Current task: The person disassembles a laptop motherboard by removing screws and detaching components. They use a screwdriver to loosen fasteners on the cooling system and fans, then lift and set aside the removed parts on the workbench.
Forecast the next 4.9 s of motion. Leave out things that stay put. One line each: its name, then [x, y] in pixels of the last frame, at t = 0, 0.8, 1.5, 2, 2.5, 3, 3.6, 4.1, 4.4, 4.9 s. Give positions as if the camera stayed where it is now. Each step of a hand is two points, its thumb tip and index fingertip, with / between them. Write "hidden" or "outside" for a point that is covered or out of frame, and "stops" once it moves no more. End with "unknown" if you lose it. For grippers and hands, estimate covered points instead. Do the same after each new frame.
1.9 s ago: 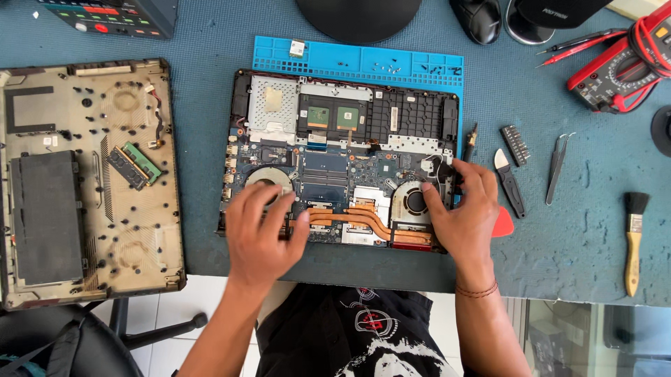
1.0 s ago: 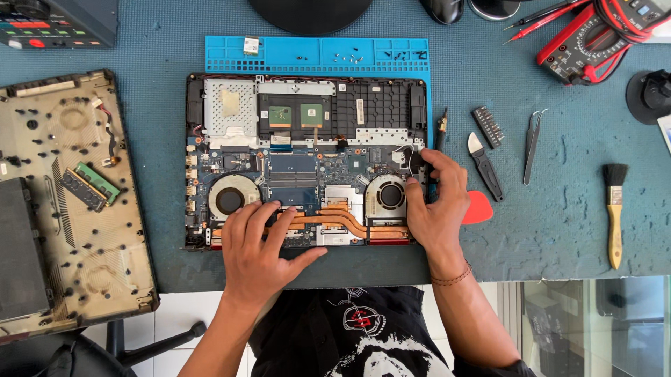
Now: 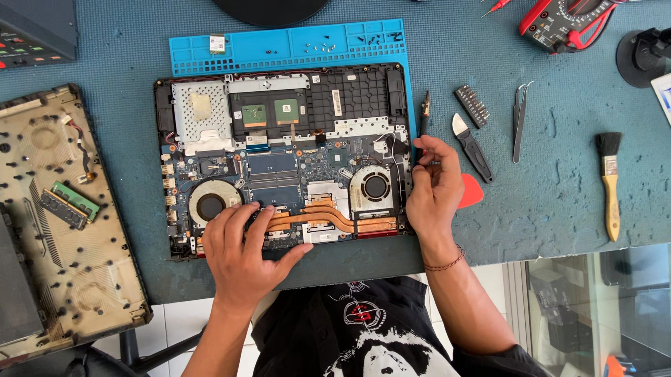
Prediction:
left hand: [308, 243]/[271, 209] [307, 242]/[270, 210] [307, 244]/[270, 210] [305, 247]/[268, 210] [303, 247]/[265, 212] [252, 221]/[211, 185] [163, 166]/[163, 146] [151, 165]/[156, 141] [155, 161]/[163, 142] [141, 149]/[165, 146]
right hand: [420, 168]/[423, 140] [400, 173]/[393, 154] [375, 157]/[358, 138] [359, 154]/[355, 136] [352, 162]/[357, 137] [360, 171]/[360, 136] [355, 173]/[355, 135] [353, 173]/[350, 137] [353, 173]/[352, 136] [353, 174]/[345, 136]

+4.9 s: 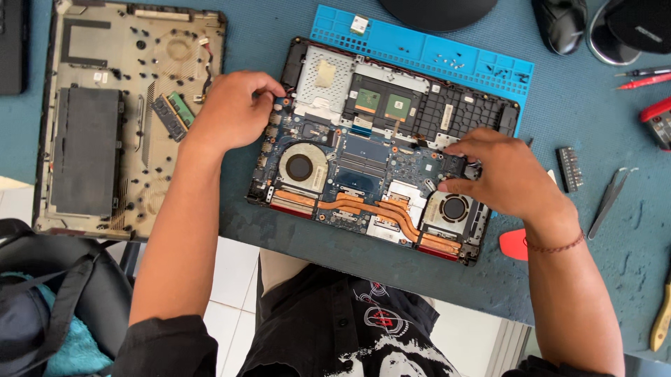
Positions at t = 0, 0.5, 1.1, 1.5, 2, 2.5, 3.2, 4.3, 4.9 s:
left hand: [266, 93]/[284, 99] [280, 98]/[282, 104] [280, 97]/[283, 99] [288, 98]/[287, 88] [405, 208]/[422, 145] [408, 197]/[421, 143] [415, 179]/[410, 154] [452, 169]/[443, 159] [466, 161]/[447, 154]
right hand: [441, 188]/[445, 151] [444, 189]/[448, 153] [442, 189]/[448, 154] [458, 235]/[470, 182] [456, 238]/[469, 183] [459, 238]/[473, 176] [463, 240]/[476, 177] [456, 237]/[474, 179] [456, 241]/[480, 181]

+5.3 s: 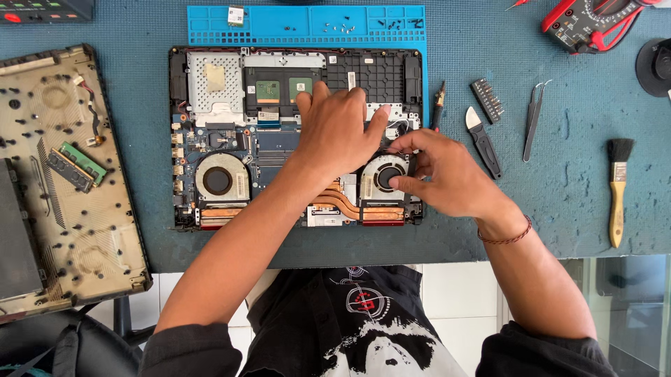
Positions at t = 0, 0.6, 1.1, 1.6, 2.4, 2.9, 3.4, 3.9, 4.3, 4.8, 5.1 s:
silver laptop cooling fan: [385, 179] [401, 160] [439, 146] [462, 156] [493, 194] [516, 229] [520, 207] [516, 208] [519, 203] stops
copper heat pipe heatsink: [324, 200] [324, 200] [324, 200] [324, 200] [324, 200] [324, 200] [324, 200] [324, 200] [324, 200] [307, 201] [308, 201]
left hand: [382, 113]/[360, 124] [383, 101]/[358, 133] [379, 147]/[364, 123] [371, 161]/[367, 123] [422, 172]/[423, 135] [510, 234]/[512, 213] [483, 226]/[491, 205] [385, 171]/[381, 151] [329, 180]/[324, 142] [347, 219]/[346, 199] [351, 217]/[344, 204]
right hand: [394, 182]/[391, 148] [413, 159]/[415, 134] [455, 136]/[457, 113] [480, 138]/[478, 126] [520, 185]/[527, 172] [544, 229]/[554, 220] [549, 204]/[555, 194] [543, 202]/[563, 195] [389, 151]/[385, 131] [371, 156]/[366, 117] [373, 148]/[367, 116]

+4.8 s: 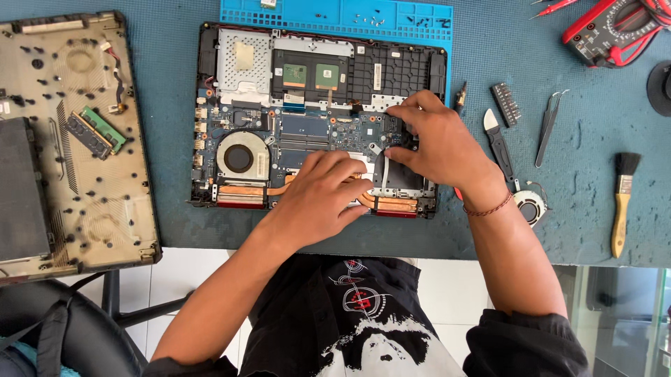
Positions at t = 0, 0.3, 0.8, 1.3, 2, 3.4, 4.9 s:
copper heat pipe heatsink: [327, 188] [329, 188] [330, 186] [334, 186] [336, 176] [318, 183] [305, 185]
left hand: [365, 210]/[366, 189] [369, 207]/[363, 194] [370, 200]/[364, 195] [371, 199]/[365, 200] [371, 196]/[358, 201] [230, 207]/[232, 184] [238, 212]/[233, 192]
right hand: [392, 149]/[391, 111] [395, 142]/[392, 110] [402, 146]/[387, 109] [402, 141]/[392, 112] [403, 141]/[391, 112] [377, 213]/[379, 194] [252, 128]/[248, 103]

